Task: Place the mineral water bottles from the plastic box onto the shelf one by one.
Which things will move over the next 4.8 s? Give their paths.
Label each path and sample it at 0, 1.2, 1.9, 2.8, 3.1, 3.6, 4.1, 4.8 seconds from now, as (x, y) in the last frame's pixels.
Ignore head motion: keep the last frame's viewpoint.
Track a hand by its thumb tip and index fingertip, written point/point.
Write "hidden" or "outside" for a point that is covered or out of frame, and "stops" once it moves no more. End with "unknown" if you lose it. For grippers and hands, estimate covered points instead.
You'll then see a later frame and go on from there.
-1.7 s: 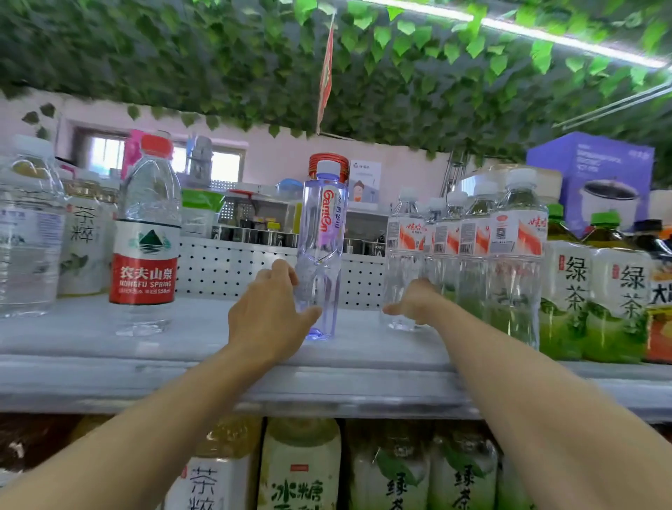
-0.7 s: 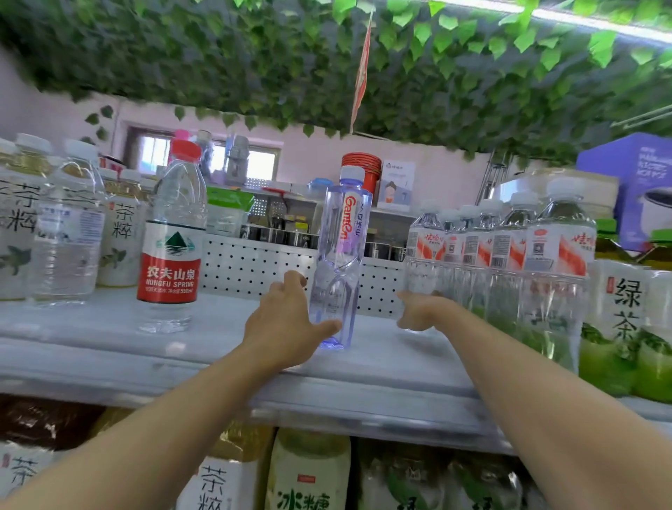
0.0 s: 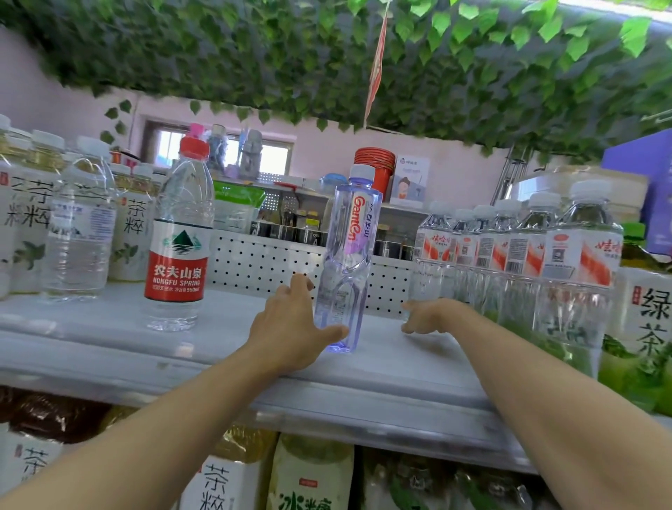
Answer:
purple-tinted Ganten water bottle: (349, 259) (349, 259) (349, 259) (323, 254) (262, 244) (257, 254) stops
left hand: (349, 323)/(312, 280) (351, 329)/(314, 283) (350, 330)/(313, 284) (238, 328)/(213, 283) (199, 329)/(175, 283) (183, 347)/(159, 294) outside/(96, 500) unknown
right hand: (407, 324)/(405, 300) (399, 320)/(407, 302) (394, 319)/(411, 288) (286, 297)/(313, 275) (222, 285)/(262, 261) (226, 324)/(286, 272) outside/(231, 487) unknown

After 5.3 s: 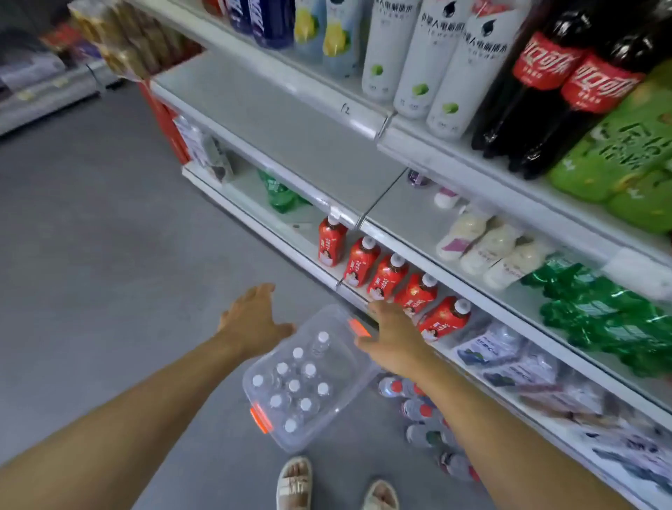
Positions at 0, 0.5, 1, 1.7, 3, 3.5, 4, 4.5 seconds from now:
clear Wahaha water bottle with red-white label: (320, 344) (320, 344) (320, 344) (332, 333) (575, 27) hidden hidden hidden
left hand: (296, 323)/(272, 281) (300, 362)/(283, 339) (306, 348)/(294, 331) (313, 345)/(305, 325) (561, 130)/outside unknown
right hand: (354, 334)/(367, 303) (341, 359)/(349, 340) (322, 348)/(331, 331) (332, 315)/(338, 313) outside unknown

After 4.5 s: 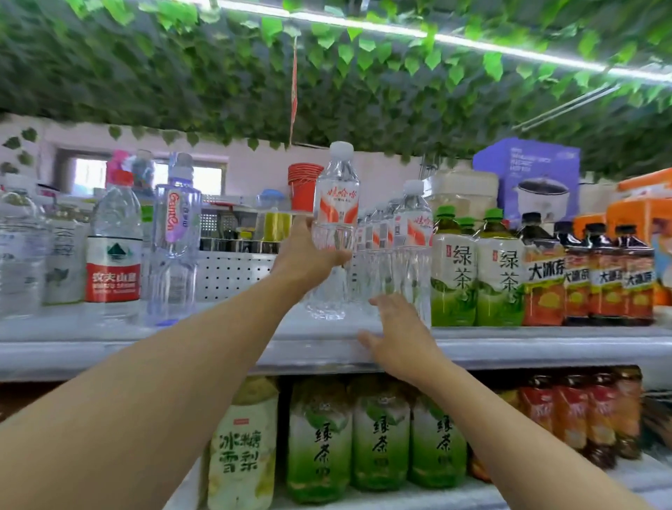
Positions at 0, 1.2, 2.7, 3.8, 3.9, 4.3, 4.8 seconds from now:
clear Wahaha water bottle with red-white label: (333, 231) (339, 254) (341, 255) stops
left hand: (354, 252)/(323, 221) (349, 291)/(334, 265) (349, 289)/(328, 272) (307, 293)/(294, 273) (285, 309)/(274, 285) outside unknown
right hand: (356, 326)/(367, 292) (344, 337)/(355, 332) (346, 336)/(357, 332) (319, 363)/(334, 331) (298, 393)/(313, 351) outside outside

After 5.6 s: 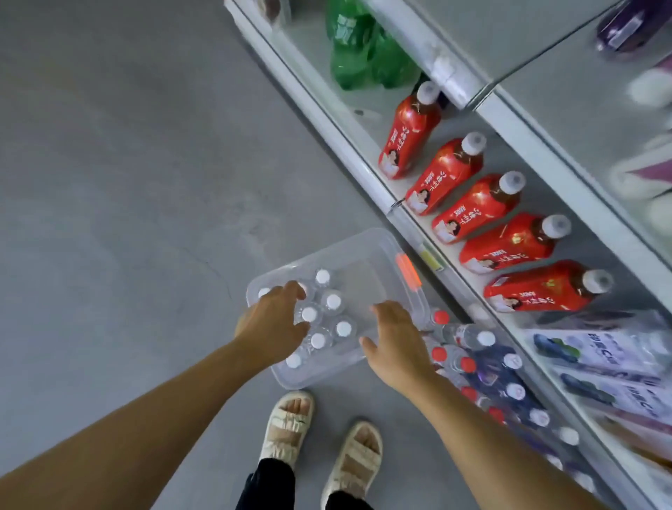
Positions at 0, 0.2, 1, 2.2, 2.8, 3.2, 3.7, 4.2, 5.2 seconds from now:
clear Wahaha water bottle with red-white label: (343, 331) (343, 331) (359, 320) hidden hidden hidden hidden hidden hidden
left hand: (305, 320)/(303, 293) (313, 325)/(311, 302) (329, 315)/(331, 293) unknown
right hand: (365, 333)/(374, 307) (352, 337)/(359, 316) (362, 318)/(374, 312) unknown

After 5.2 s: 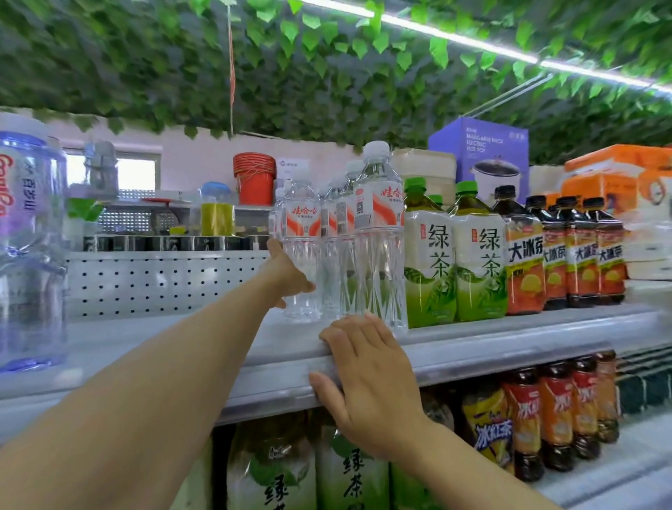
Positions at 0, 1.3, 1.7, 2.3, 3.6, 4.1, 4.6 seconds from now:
left hand: (311, 282)/(272, 242) (281, 301)/(258, 274) (148, 321)/(123, 292) unknown
right hand: (311, 367)/(325, 348) (311, 367)/(322, 347) (190, 453)/(209, 376) unknown

